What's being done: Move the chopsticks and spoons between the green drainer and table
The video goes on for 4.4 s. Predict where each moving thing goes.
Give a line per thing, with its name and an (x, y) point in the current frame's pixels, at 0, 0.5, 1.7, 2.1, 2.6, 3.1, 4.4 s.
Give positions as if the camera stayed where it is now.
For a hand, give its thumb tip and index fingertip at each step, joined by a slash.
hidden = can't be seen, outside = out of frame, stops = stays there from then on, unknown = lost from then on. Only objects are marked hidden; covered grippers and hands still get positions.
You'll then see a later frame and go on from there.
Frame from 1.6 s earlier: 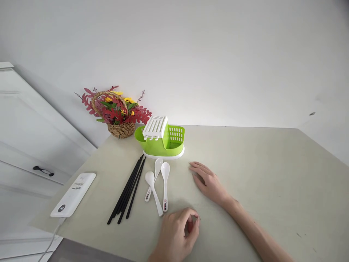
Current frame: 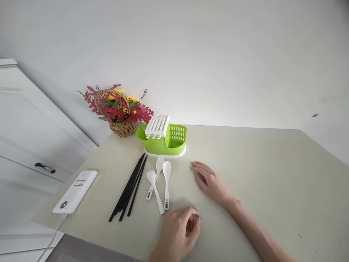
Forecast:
bunch of black chopsticks: (130, 187) (130, 187) (130, 187) (130, 187) (130, 187) (133, 184) (129, 175)
left hand: (198, 220)/(200, 223) (197, 220)/(200, 223) (198, 220)/(200, 224) (185, 236)/(187, 243) (135, 206)/(130, 196) (136, 198)/(124, 179) (124, 184)/(126, 173)
right hand: (197, 175)/(189, 169) (197, 176)/(189, 170) (185, 186)/(183, 171) (186, 185)/(183, 174) (188, 196)/(190, 177) (220, 226)/(222, 198) unknown

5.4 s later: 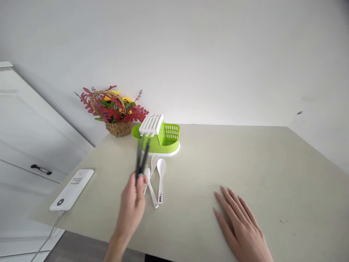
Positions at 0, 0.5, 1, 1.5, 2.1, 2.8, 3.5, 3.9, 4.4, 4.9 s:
bunch of black chopsticks: (140, 172) (194, 177) (197, 176) (204, 179) (209, 188) stops
left hand: (142, 177)/(145, 180) (193, 185)/(196, 169) (193, 196)/(203, 178) (202, 194)/(209, 178) (189, 185)/(192, 175) (161, 187)/(148, 170) (153, 185)/(141, 176) (154, 185)/(148, 175) (153, 184)/(149, 187) (153, 186)/(153, 188)

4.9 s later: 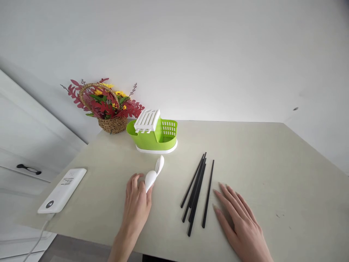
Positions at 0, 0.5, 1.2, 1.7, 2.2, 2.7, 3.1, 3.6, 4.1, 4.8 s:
bunch of white spoons: (153, 175) (208, 186) (229, 183) (226, 183) (226, 184) (224, 192) stops
green cutlery drainer: (153, 135) (153, 135) (153, 135) (153, 135) (153, 135) (153, 135) (153, 135) (163, 132) (204, 130) (222, 136)
left hand: (149, 185)/(150, 187) (198, 195)/(200, 196) (219, 192)/(221, 192) (221, 192)/(220, 195) (225, 191)/(220, 190) (229, 198)/(217, 190) (176, 133)/(162, 118) (172, 127)/(162, 115) (224, 128)/(215, 113) (235, 142)/(238, 121)
right hand: (217, 211)/(216, 189) (225, 210)/(228, 187) (233, 206)/(245, 184) (233, 206)/(243, 185) (229, 206)/(243, 186) (231, 209)/(240, 188) (232, 210)/(239, 188) (239, 208)/(241, 191) (241, 208)/(241, 193) (242, 207)/(242, 195)

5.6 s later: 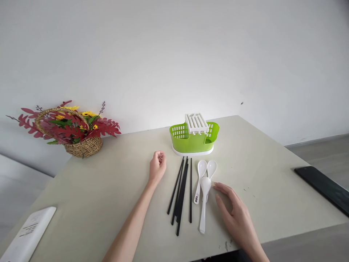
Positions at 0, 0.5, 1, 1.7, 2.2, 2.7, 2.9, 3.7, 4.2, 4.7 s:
left hand: (165, 155)/(165, 156) (169, 158)/(169, 158) (171, 161)/(173, 161) (177, 165)/(177, 162) (177, 165)/(178, 163) (176, 166)/(177, 164) (176, 166)/(177, 164) (179, 168)/(178, 165) (180, 170)/(179, 168) (179, 171)/(179, 168)

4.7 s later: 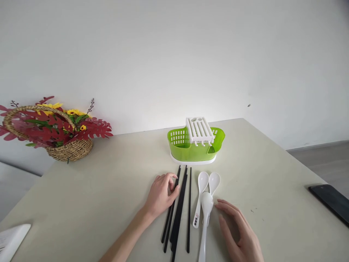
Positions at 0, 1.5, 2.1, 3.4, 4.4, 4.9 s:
pair of black chopsticks: (170, 209) (170, 206) (171, 205) (147, 180) (175, 192) (186, 208)
left hand: (178, 185)/(177, 181) (178, 188)/(179, 182) (177, 186)/(173, 186) (159, 173)/(158, 175) (182, 194)/(186, 190) (196, 215)/(197, 208)
right hand: (222, 217)/(218, 207) (221, 218)/(217, 207) (221, 218)/(217, 207) (223, 218)/(218, 208) (225, 218)/(221, 209) (221, 227)/(219, 216)

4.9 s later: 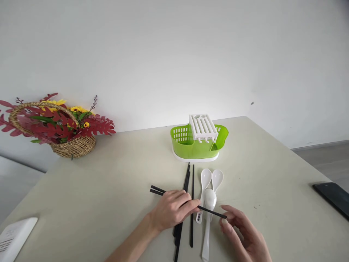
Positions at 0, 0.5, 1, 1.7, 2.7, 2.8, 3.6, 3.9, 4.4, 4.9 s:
pair of black chopsticks: (189, 203) (191, 201) (205, 200) (186, 162) (166, 140) (171, 139) (181, 137) (181, 137) (175, 139) (175, 140)
left hand: (199, 210)/(199, 204) (199, 208)/(202, 200) (183, 183)/(174, 190) (151, 164)/(159, 164) (150, 163)/(154, 163) (151, 162)/(155, 162) (157, 162)/(160, 168) (156, 162)/(160, 168) (152, 165)/(153, 169) (151, 166)/(155, 168)
right hand: (224, 221)/(221, 211) (228, 221)/(222, 223) (247, 213)/(243, 220) (219, 156)/(217, 161) (169, 113)/(179, 125) (176, 113)/(182, 124) (191, 111)/(197, 119) (193, 110)/(197, 119) (189, 110)/(191, 120) (187, 111)/(190, 119)

